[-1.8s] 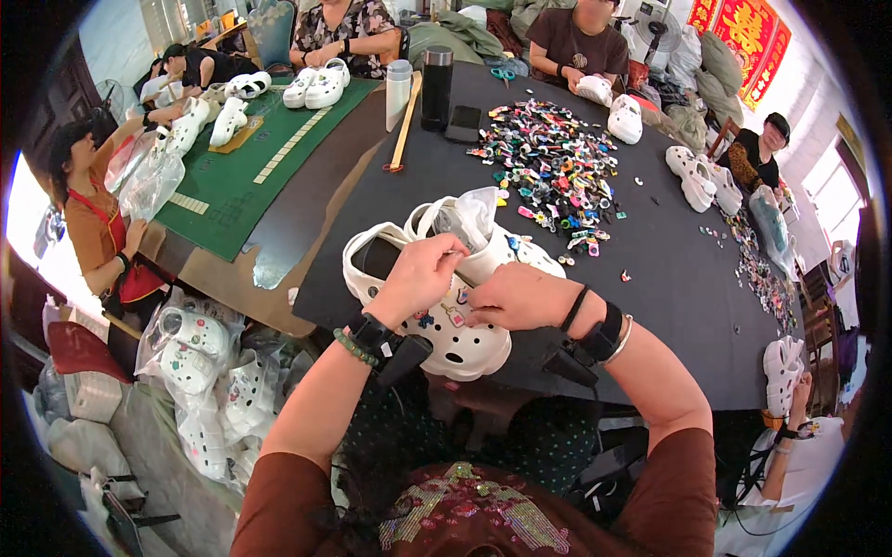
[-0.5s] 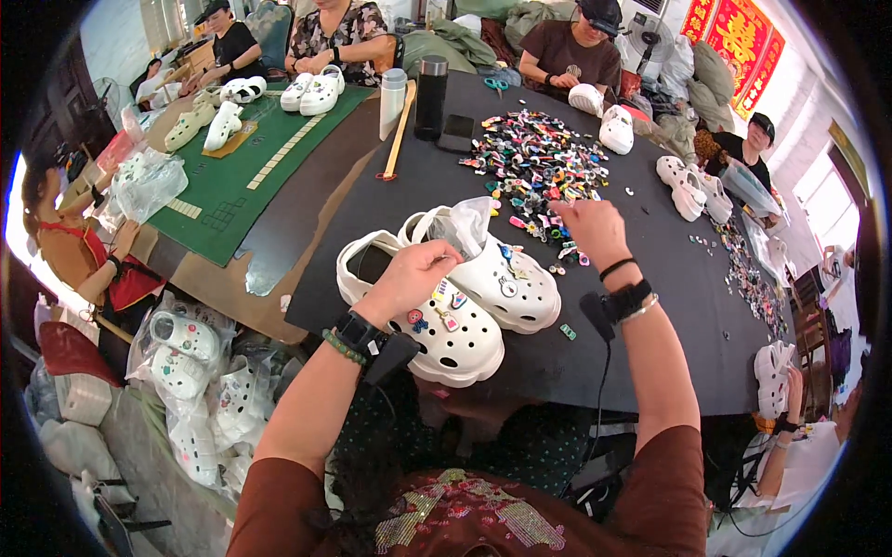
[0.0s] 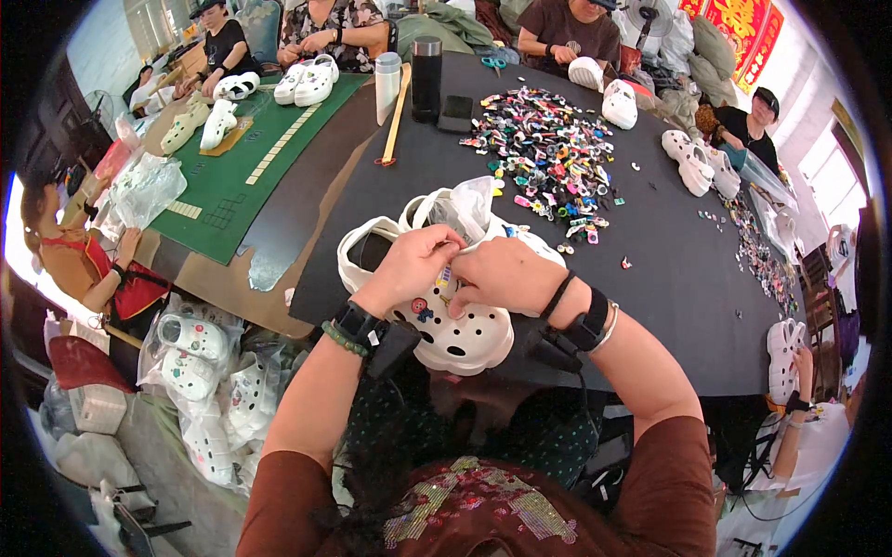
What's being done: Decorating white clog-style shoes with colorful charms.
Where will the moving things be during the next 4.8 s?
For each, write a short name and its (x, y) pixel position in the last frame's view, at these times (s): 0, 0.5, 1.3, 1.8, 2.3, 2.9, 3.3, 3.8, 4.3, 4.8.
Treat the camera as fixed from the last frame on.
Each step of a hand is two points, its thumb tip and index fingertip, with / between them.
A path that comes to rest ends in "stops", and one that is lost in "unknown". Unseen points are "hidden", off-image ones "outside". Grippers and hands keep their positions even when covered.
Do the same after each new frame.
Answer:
pair of white clogs with charms: (449, 283) (446, 283) (455, 279) (450, 272) (371, 263) (289, 165) (292, 157) (294, 165) stops
left hand: (456, 250)/(458, 250) (450, 252)/(454, 253) (451, 253)/(454, 251) (461, 264)/(453, 247) (358, 249)/(351, 245) (265, 158)/(260, 161) (310, 165)/(294, 162) (384, 253)/(374, 222) (428, 267)/(416, 244) (405, 269)/(395, 246)
right hand: (455, 316)/(474, 289) (463, 291)/(471, 291) (587, 214)/(590, 208) (597, 307)/(601, 293) (594, 323)/(596, 312) (603, 320)/(601, 310) (602, 318)/(600, 307) (600, 311)/(600, 299) (599, 323)/(599, 311) (703, 300)/(709, 286)

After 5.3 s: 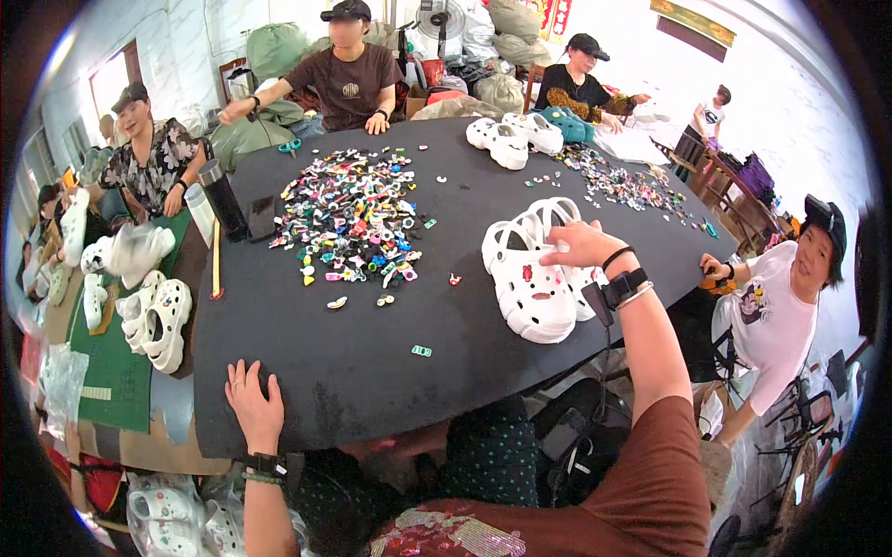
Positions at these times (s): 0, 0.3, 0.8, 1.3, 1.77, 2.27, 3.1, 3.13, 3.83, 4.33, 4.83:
pair of white clogs with charms: (546, 270) (547, 270) (512, 255) (312, 337) (298, 356) (303, 357) (302, 358) (302, 358) (303, 355) (306, 357) (299, 358)
left hand: (269, 379)/(254, 365) (271, 377)/(256, 362) (284, 375)/(269, 363) (235, 378)/(219, 369) (234, 378)/(221, 367) (236, 382)/(221, 372) (270, 337)/(257, 314) (270, 339)/(258, 317) (276, 368)/(261, 344) (281, 367)/(270, 349) (279, 371)/(272, 354)
right hand: (542, 264)/(554, 246) (548, 272)/(548, 246) (532, 255)/(530, 247) (351, 330)/(331, 324) (334, 348)/(295, 337) (418, 368)/(406, 340) (406, 375)/(396, 357) stops

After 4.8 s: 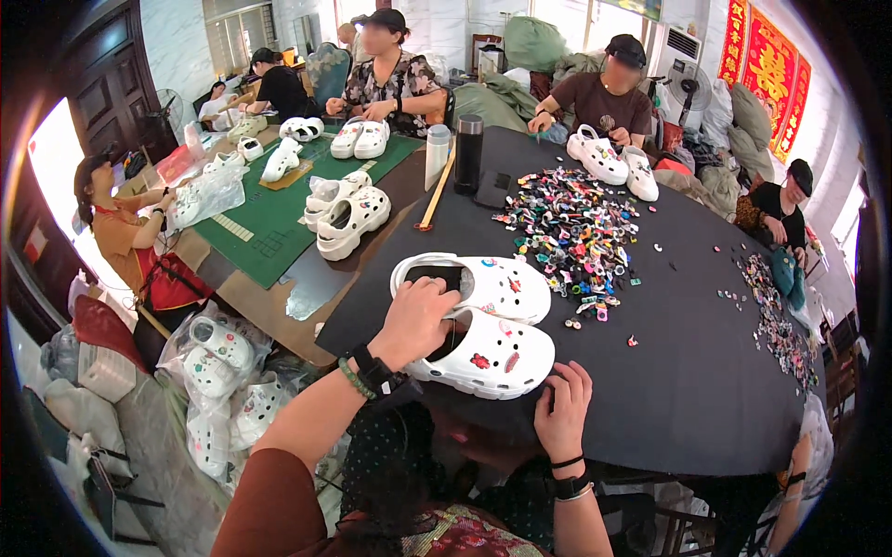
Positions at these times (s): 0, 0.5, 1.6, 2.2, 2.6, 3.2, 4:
pair of white clogs with charms: (472, 324) (389, 317) (325, 171) (348, 173) stops
left hand: (447, 324)/(452, 307) (355, 327)/(350, 311) (317, 182)/(309, 173) (323, 235)/(316, 225) (254, 368)/(246, 358) (244, 357)/(215, 332) (232, 359)/(219, 355)

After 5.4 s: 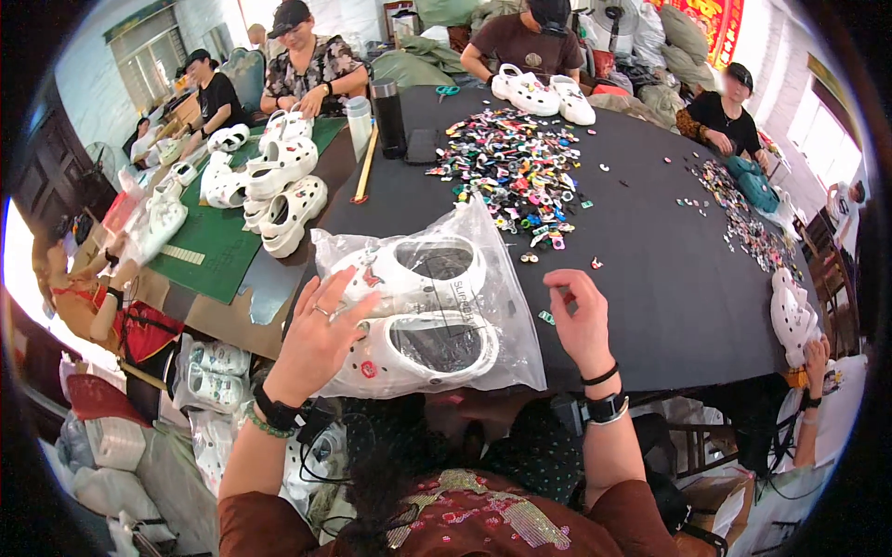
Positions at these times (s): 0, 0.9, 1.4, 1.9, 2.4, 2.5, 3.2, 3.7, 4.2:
pair of white clogs with charms: (411, 312) (403, 316) (410, 318) (425, 331) (466, 325) (467, 320) (490, 296) (480, 309) (473, 309)
clear plastic shoe bag: (432, 306) (390, 314) (387, 315) (362, 347) (331, 338) (334, 338) (255, 300) (269, 319) (279, 317)
left hand: (354, 333)/(377, 303) (328, 337)/(314, 314) (317, 332)/(315, 320) (350, 329)/(355, 323) (251, 318)/(263, 317) (245, 319)/(257, 318) (217, 378)/(197, 372) (225, 375)/(207, 366) (239, 382)/(225, 367)
right hand: (553, 295)/(550, 284) (457, 322)/(446, 275) (454, 322)/(452, 296) (502, 349)/(499, 327) (540, 337)/(546, 317) (544, 332)/(554, 311) (529, 313)/(548, 308) (502, 331)/(528, 327) (525, 332)/(548, 322)

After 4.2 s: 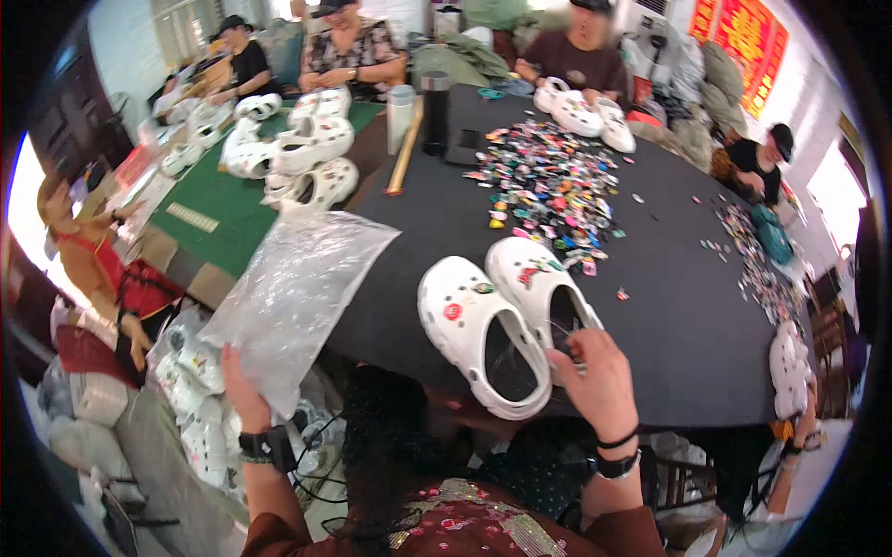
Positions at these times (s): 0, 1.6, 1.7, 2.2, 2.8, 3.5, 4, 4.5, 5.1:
pair of white clogs with charms: (507, 324) (516, 326) (516, 326) (516, 326) (516, 326) (516, 326) (516, 326) (516, 326) (470, 331)
clear plastic shoe bag: (297, 299) (189, 220) (237, 225) (222, 229) (134, 218) (134, 218) hidden hidden hidden
left hand: (243, 360)/(230, 341) (226, 262)/(215, 257) (257, 261)/(241, 263) (255, 247)/(234, 256) (357, 286)/(332, 261) (356, 288)/(346, 267) (353, 285)/(343, 265) (360, 299)/(347, 276) (462, 356)/(439, 318)
right hand: (556, 355)/(579, 349) (620, 349)/(624, 341) (627, 353)/(629, 346) (610, 350)/(615, 346) (611, 344)/(619, 336) (610, 330)/(610, 332) (605, 326)/(607, 330) (599, 339)/(600, 338) (500, 416)/(511, 393)

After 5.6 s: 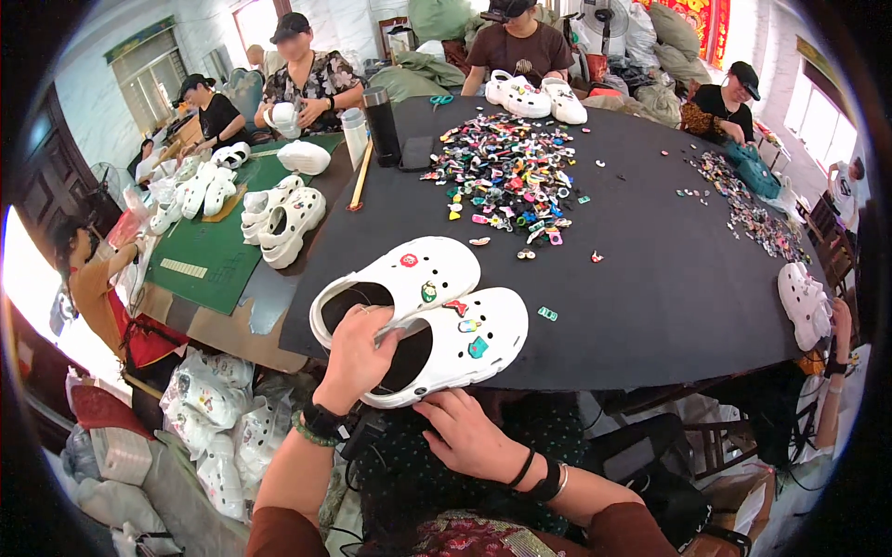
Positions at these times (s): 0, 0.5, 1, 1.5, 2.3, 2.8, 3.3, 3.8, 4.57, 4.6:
small round-lobed shoe charm: (525, 255) (525, 255) (525, 255) (529, 263) (446, 282) (448, 288) (453, 294) (447, 285) stops
left hand: (397, 334)/(393, 325) (415, 337)/(407, 306) (413, 339)/(410, 304) (417, 345)/(409, 304) (415, 348)/(423, 308) (416, 357)/(424, 326) (416, 363)/(435, 326) (416, 349)/(424, 319) stops
right hand: (430, 437)/(418, 406) (458, 430)/(447, 413) (550, 259)/(556, 252) (527, 264)/(534, 254) (456, 280)/(450, 277) (461, 278)/(411, 229) (462, 292)/(406, 239) (562, 226)/(562, 205) (556, 245)/(567, 240) (561, 245)/(568, 240)

